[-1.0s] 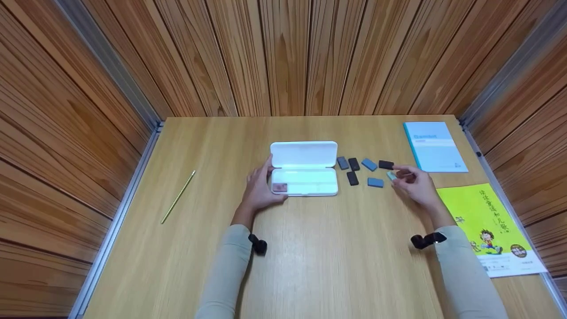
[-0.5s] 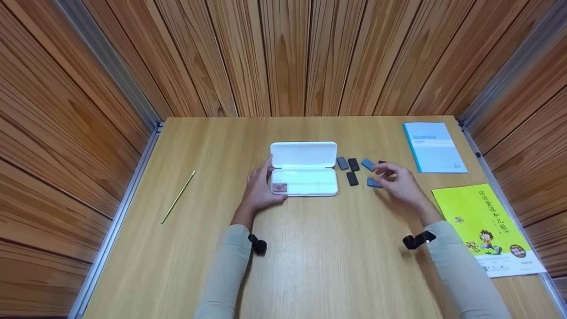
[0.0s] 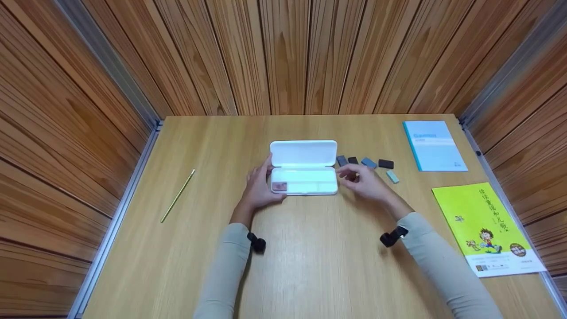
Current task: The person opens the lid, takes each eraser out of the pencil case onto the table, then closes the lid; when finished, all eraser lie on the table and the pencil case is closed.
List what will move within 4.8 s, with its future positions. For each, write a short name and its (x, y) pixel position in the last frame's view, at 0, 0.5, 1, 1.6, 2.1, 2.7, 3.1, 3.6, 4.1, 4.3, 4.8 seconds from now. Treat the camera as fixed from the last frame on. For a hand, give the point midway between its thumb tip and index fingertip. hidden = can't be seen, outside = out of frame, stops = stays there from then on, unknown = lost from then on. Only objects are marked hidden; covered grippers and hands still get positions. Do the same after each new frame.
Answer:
pink eraser: (279, 186) (279, 186) (279, 186) (279, 186) (279, 186) (279, 186) (279, 185) (279, 184) (291, 179) (302, 178) (332, 175)
right hand: (343, 178) (308, 180) (292, 187) (290, 188) (288, 189) (288, 190) (283, 185) (282, 184) (297, 179) (306, 177) (336, 174)

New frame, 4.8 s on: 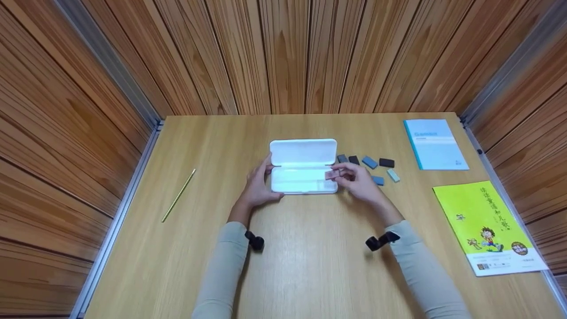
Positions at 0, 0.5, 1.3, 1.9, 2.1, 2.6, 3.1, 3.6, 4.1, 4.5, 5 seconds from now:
pink eraser: (332, 175) (354, 184) (359, 188) (358, 189) (358, 189) (358, 189) (358, 189) (358, 189) hidden hidden hidden
white hinged pencil case: (304, 167) (304, 167) (304, 167) (304, 167) (304, 167) (304, 167) (303, 167) (304, 176) stops
right hand: (337, 174) (360, 182) (365, 186) (362, 177) (355, 170) (341, 150) (334, 150) (327, 164) (325, 177) (324, 183) (324, 183)

